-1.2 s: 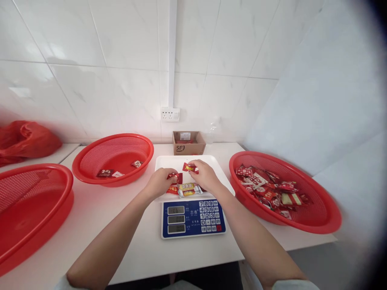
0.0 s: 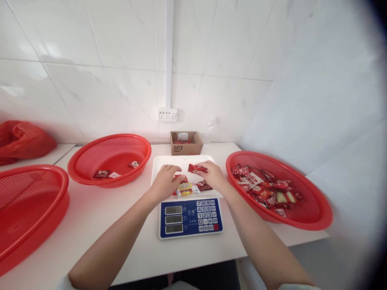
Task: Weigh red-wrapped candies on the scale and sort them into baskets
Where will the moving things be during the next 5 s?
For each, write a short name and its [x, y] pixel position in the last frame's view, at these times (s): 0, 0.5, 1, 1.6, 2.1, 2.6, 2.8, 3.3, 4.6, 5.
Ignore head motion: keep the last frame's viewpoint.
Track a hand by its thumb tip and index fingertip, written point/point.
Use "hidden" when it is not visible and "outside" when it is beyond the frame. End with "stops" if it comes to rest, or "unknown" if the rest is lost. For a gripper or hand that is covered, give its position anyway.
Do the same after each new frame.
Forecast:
yellow and silver snack packet: [187, 189] [187, 189] [187, 189] [187, 189] [187, 189] [187, 189] [187, 189] [187, 189] [184, 189] [209, 189]
red packet with white circle: [197, 168] [191, 179] [197, 173] [202, 175] stops
red plastic basket: [110, 160] [110, 160] [110, 160] [110, 160] [99, 185] [88, 212] [69, 229] [9, 232] [4, 225] [4, 225]
left hand: [183, 175]/[183, 173] [186, 171]/[182, 183] [169, 171]/[169, 176] [99, 167]/[85, 166] unknown
right hand: [197, 171]/[194, 167] [194, 176]/[191, 172] [202, 170]/[202, 176] [221, 188]/[219, 181] [225, 195]/[223, 189] [226, 194]/[223, 189] [228, 194]/[225, 190] [227, 198]/[224, 193] [187, 192]/[181, 184] [213, 195]/[210, 184]

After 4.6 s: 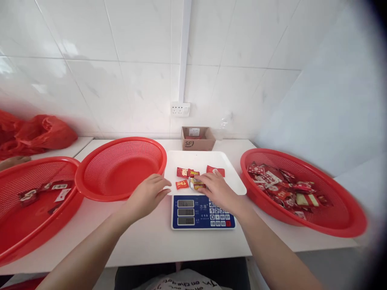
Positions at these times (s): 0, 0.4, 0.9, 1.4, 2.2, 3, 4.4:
yellow and silver snack packet: [197, 184] [224, 185] [231, 189] [233, 194] [230, 195] [212, 190] [202, 187]
small orange-red candy: [182, 184] [184, 183] [168, 178] [144, 170] stops
red candy with gold label: [183, 172] [183, 172] [183, 172] [186, 172] [126, 177] stops
small red candy with yellow lettering: [193, 174] [193, 174] [193, 174] [193, 174] [199, 175] hidden [137, 175]
left hand: [169, 188]/[171, 188] [184, 185]/[185, 183] [166, 173]/[166, 170] [187, 175]/[189, 170] [199, 177]/[199, 173] [160, 168]/[159, 167] [189, 180]/[191, 193]
right hand: [200, 186]/[193, 179] [228, 191]/[224, 180] [233, 194]/[230, 184] [234, 200]/[231, 189] [231, 201]/[228, 189] [211, 196]/[209, 184] [216, 182]/[212, 195]

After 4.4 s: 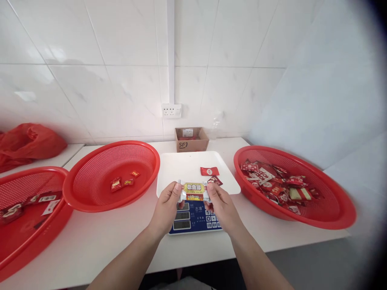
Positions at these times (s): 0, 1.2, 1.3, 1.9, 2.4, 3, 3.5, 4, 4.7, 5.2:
yellow and silver snack packet: [193, 191] [155, 175] [140, 173] [133, 184] stops
red packet with white circle: [209, 171] [209, 171] [209, 171] [209, 171] [209, 171] [209, 171] [207, 172] [197, 181] [193, 199] [196, 186]
dark red candy packet: [215, 180] [215, 180] [215, 180] [198, 185] [193, 193] [194, 192] [148, 191] [114, 190] stops
left hand: [181, 184]/[183, 197] [146, 172]/[146, 187] [138, 167]/[133, 180] [195, 189]/[192, 186] [187, 181]/[186, 198] [190, 185]/[189, 202] [135, 170]/[127, 166] [184, 189]/[184, 184] [184, 185]/[180, 200] [148, 186]/[149, 179]
right hand: [208, 184]/[206, 197] [219, 179]/[217, 187] [218, 180]/[217, 178] [197, 183]/[197, 179] [200, 184]/[203, 197] [204, 182]/[207, 200] [211, 173]/[208, 167] [198, 182]/[194, 179] [198, 189]/[202, 204] [199, 184]/[197, 175]

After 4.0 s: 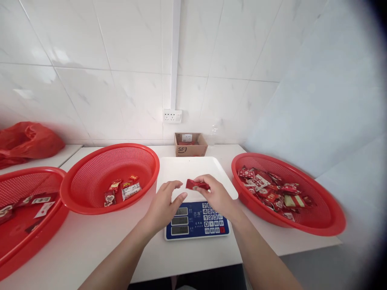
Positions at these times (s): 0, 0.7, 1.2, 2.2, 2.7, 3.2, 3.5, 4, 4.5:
red packet with white circle: [197, 185] [192, 203] [194, 191] [139, 171] [115, 163] stops
white and green packet: hidden hidden hidden hidden hidden hidden hidden [272, 179] [207, 167]
left hand: [184, 193]/[183, 188] [185, 189]/[180, 203] [148, 189]/[148, 182] unknown
right hand: [198, 187]/[194, 183] [198, 193]/[201, 208] [198, 189]/[196, 180] [236, 194]/[230, 188] [263, 197]/[253, 185] [265, 208]/[255, 192] unknown

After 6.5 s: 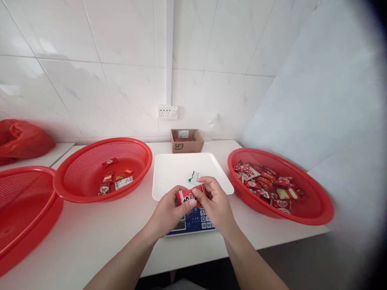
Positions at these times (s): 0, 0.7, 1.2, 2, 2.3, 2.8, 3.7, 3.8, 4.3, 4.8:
red packet with black lettering: [190, 197] [187, 194] [180, 183] [179, 190] [175, 187] stops
dark red packet with white characters: hidden hidden hidden hidden hidden hidden [254, 189] [257, 186] [241, 179] [186, 207]
left hand: [195, 199]/[191, 197] [185, 187]/[186, 183] [179, 179]/[181, 173] [175, 190]/[178, 198] [175, 191]/[178, 191] [163, 216]/[161, 214] [166, 221]/[164, 220] [164, 221]/[163, 220] [188, 211]/[189, 202] [181, 192]/[188, 188]
right hand: [195, 188]/[197, 183] [196, 187]/[193, 183] [205, 183]/[201, 174] [195, 180]/[200, 174] [209, 179]/[209, 169] [263, 198]/[256, 186] [255, 194]/[252, 193] [257, 193]/[253, 192] [237, 172]/[238, 171] [191, 199]/[183, 190]

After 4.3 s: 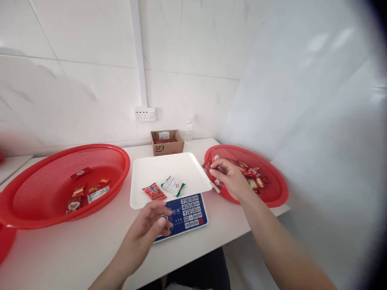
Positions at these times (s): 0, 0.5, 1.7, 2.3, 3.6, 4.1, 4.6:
red packet with white circle: hidden [174, 186] [175, 175] stops
dark red candy with round label: hidden [159, 200] [163, 215] [161, 175] stops
dark red packet with white characters: [215, 176] [163, 213] [163, 237] [153, 229] [164, 260] [165, 254] [163, 247]
left hand: [164, 216]/[167, 207] [157, 197]/[165, 192] [164, 218]/[165, 206] [155, 226]/[155, 220] [159, 243]/[155, 265] [157, 237]/[154, 261] [159, 240]/[163, 249]
right hand: [210, 170]/[212, 169] [167, 203]/[159, 196] [171, 205]/[167, 203] [171, 178]/[169, 172] [172, 252]/[182, 268] [172, 245]/[184, 259] [169, 241]/[179, 257]

